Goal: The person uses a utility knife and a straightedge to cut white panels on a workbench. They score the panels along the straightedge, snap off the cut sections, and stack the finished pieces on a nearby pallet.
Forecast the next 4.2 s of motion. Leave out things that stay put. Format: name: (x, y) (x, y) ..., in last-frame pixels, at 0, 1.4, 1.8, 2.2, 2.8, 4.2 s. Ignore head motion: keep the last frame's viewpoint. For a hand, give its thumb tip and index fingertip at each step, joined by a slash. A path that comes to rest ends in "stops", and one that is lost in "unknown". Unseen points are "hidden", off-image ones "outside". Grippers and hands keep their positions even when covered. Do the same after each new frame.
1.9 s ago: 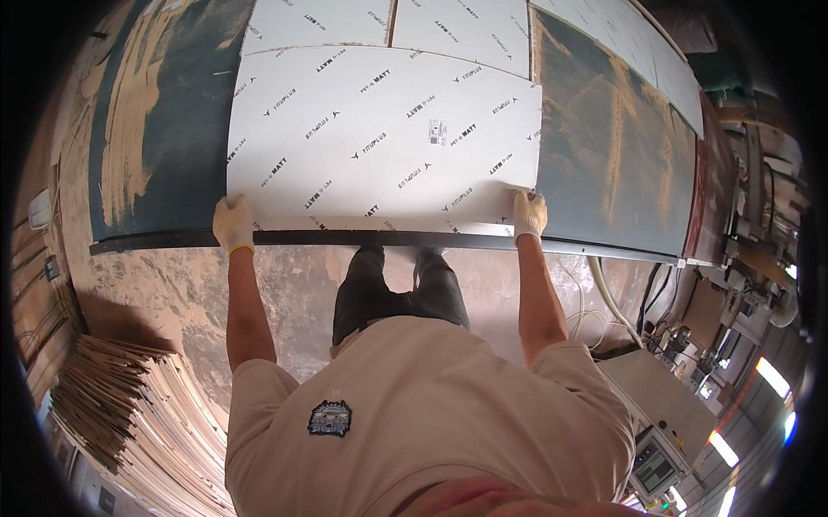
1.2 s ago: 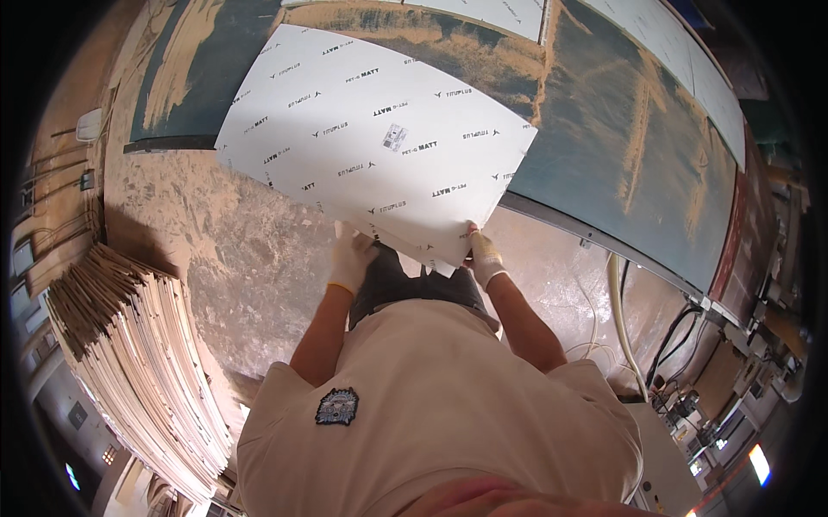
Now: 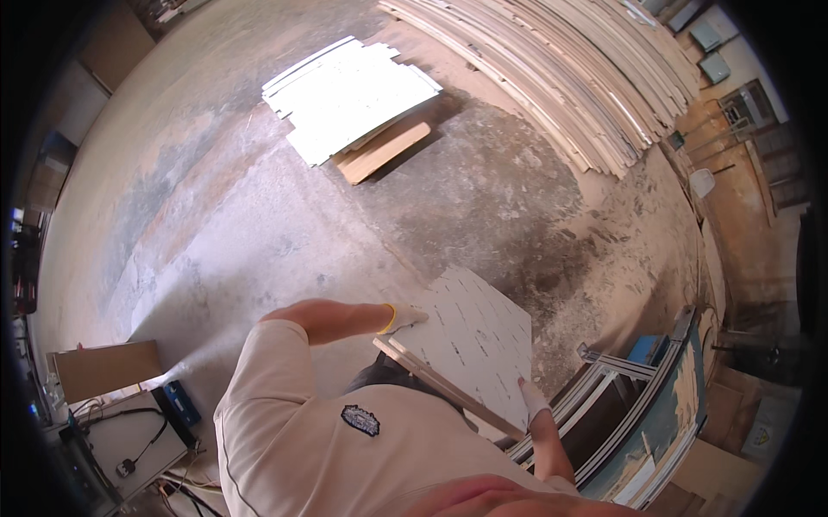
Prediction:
large white printed panel: (468, 343) (283, 57) (322, 79) stops
left hand: (428, 316)/(426, 324) (250, 57)/(247, 68) (276, 84)/(272, 85) (278, 89)/(275, 90) (279, 89)/(277, 82) (275, 88)/(272, 91)
right hand: (518, 377)/(512, 380) (291, 71)/(294, 81) (306, 105)/(317, 113) (308, 101)/(318, 109) (307, 98)/(318, 103) (283, 116)/(297, 118)

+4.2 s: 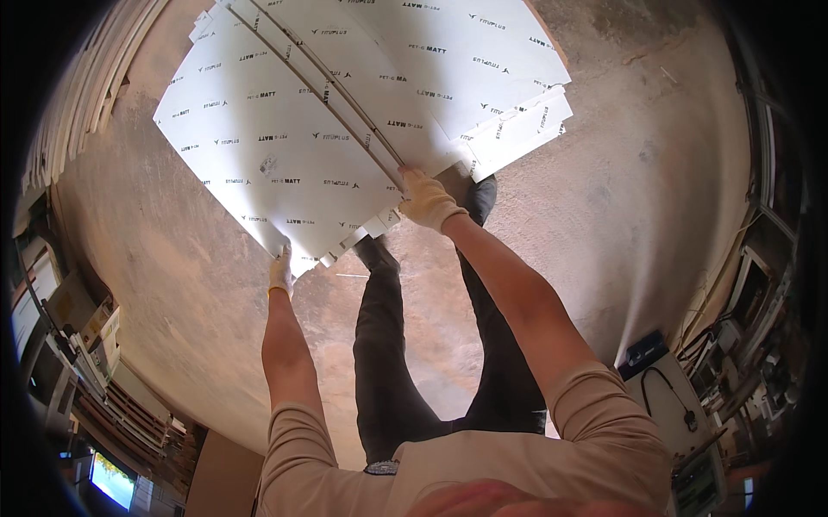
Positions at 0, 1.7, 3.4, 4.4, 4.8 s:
right hand: (400, 201)/(401, 167) (748, 77)/(742, 77) unknown

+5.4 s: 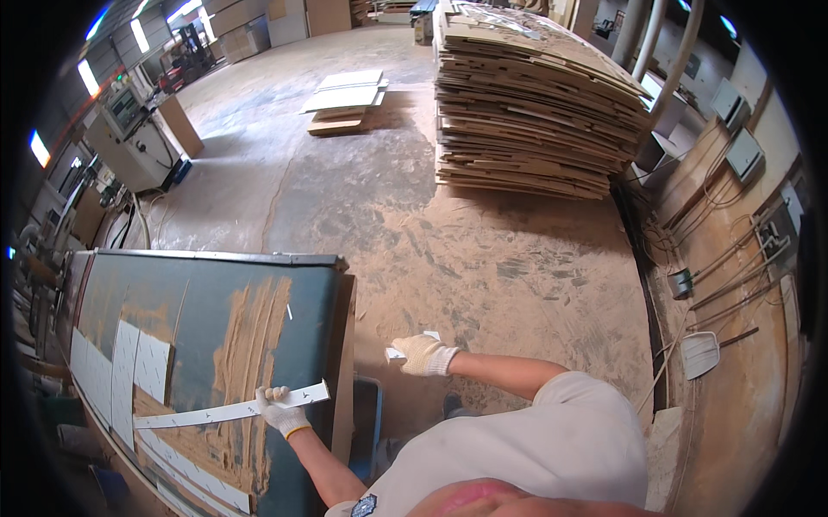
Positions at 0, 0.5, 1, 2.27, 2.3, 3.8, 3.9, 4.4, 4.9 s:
narrow white offcut strip: (230, 412) (381, 132) (513, 8) hidden hidden hidden hidden hidden hidden
small white offcut pieces: (399, 352) (474, 209) hidden hidden hidden hidden hidden hidden hidden
wide white panel strip: (192, 470) (192, 470) (192, 470) (192, 470) (192, 470) (187, 470) (189, 472) (203, 474) (220, 473)
long narrow white panel strip: (185, 486) (185, 486) (185, 486) (185, 486) (185, 486) (194, 490) (190, 492) (209, 488) (224, 479)
left hand: (256, 388)/(264, 393) (452, 190)/(457, 194) (473, 154)/(469, 151) (466, 369)/(468, 374) (473, 387)/(475, 392) outside outside outside/(275, 515) outside
right hand: (402, 366)/(395, 349) (460, 239)/(470, 217) (513, 46)/(526, 42) (445, 239)/(435, 242) (441, 248)/(431, 250) (222, 493)/(224, 482) (222, 489)/(229, 493) (239, 491)/(250, 492) (276, 487)/(285, 480)

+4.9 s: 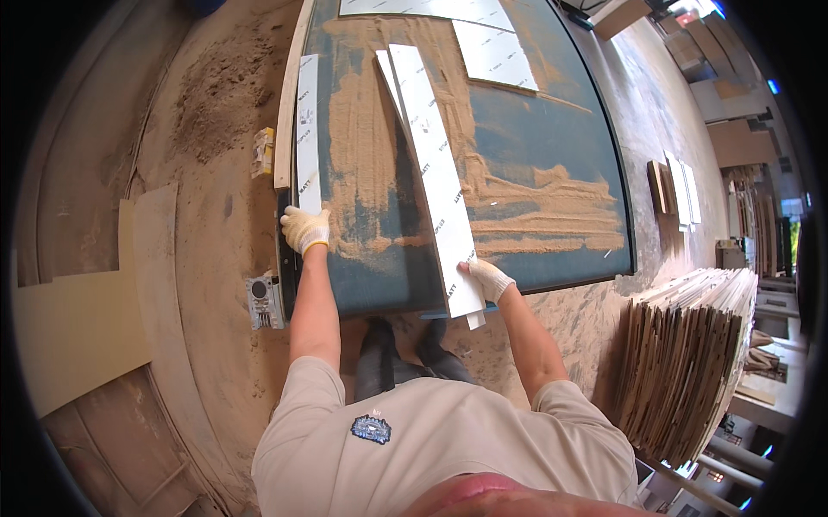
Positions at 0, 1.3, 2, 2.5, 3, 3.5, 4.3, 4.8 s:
wide white panel strip: (435, 174) (646, 214) (694, 179) (698, 184) (703, 196) (680, 193) stops
long narrow white panel strip: (417, 174) (676, 209) (704, 192) (704, 191) (705, 198) (682, 193) stops
narrow white labeled panel strip: (307, 142) (646, 208) (705, 200) (712, 193) (701, 187) (686, 192) (684, 193) (694, 195)
left hand: (326, 211)/(297, 214) (605, 186)/(586, 183) (692, 183)/(685, 182) (695, 186)/(691, 191) (690, 184)/(689, 189) (682, 191)/(682, 194) (680, 195)/(680, 198) (680, 196)/(675, 201)
right hand: (458, 263)/(454, 263) (664, 258)/(655, 239) (690, 234)/(694, 222) (698, 224)/(701, 219) (702, 225)/(704, 223) (682, 222)/(684, 217) (683, 212)/(684, 210) (685, 224)/(687, 222)

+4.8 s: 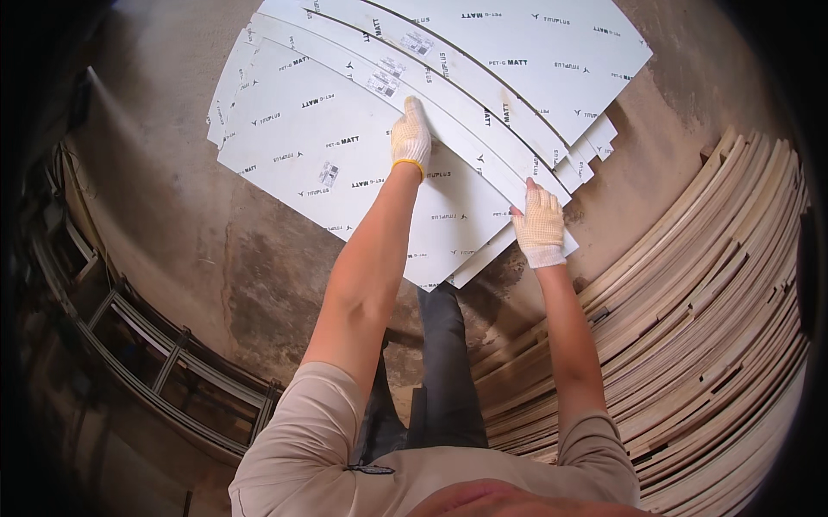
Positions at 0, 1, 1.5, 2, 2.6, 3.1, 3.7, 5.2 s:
narrow white labeled panel strip: (420, 107) (236, 244) (236, 244) hidden hidden hidden hidden hidden
small square white panel: (265, 462) (265, 462) (265, 462) (265, 462) (265, 462) (265, 462) (264, 472) outside
left hand: (415, 100)/(421, 121) (365, 388)/(371, 400) (237, 419)/(239, 409) (303, 432)/(305, 430) (264, 456)/(265, 452) (282, 463)/(288, 462) (275, 474)/(279, 472) (414, 509)/(413, 504)
right hand: (507, 213)/(529, 178) (365, 387)/(368, 396) (231, 454)/(246, 457) (202, 431)/(199, 421) (223, 450)/(224, 450) (231, 438)/(229, 438) (232, 435)/(230, 436) outside

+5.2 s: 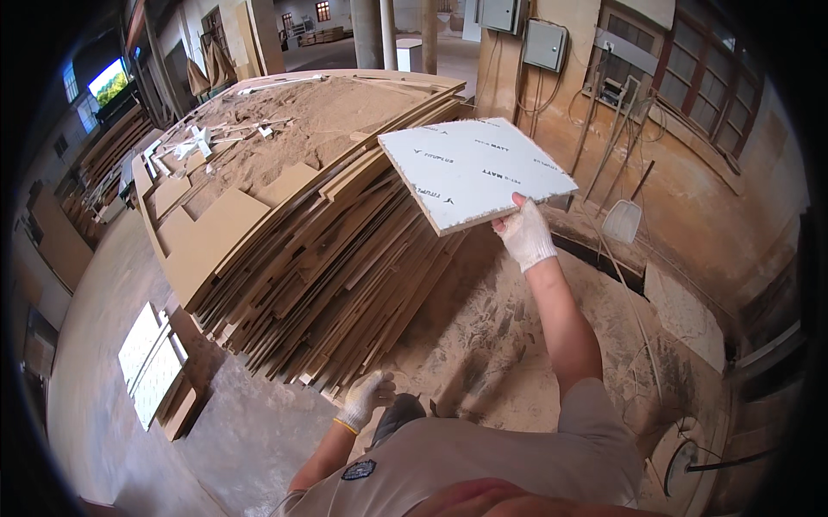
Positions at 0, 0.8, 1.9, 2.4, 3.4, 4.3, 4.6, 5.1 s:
small square white panel: (476, 168) (418, 84) (406, 91) hidden hidden hidden hidden hidden
left hand: (378, 371)/(393, 377) (420, 191)/(416, 190) (398, 147)/(391, 142) (436, 403)/(444, 391) outside outside outside outside
right hand: (516, 193)/(509, 190) (419, 97)/(415, 106) (416, 100)/(414, 100) (433, 403)/(454, 404) outside outside outside outside

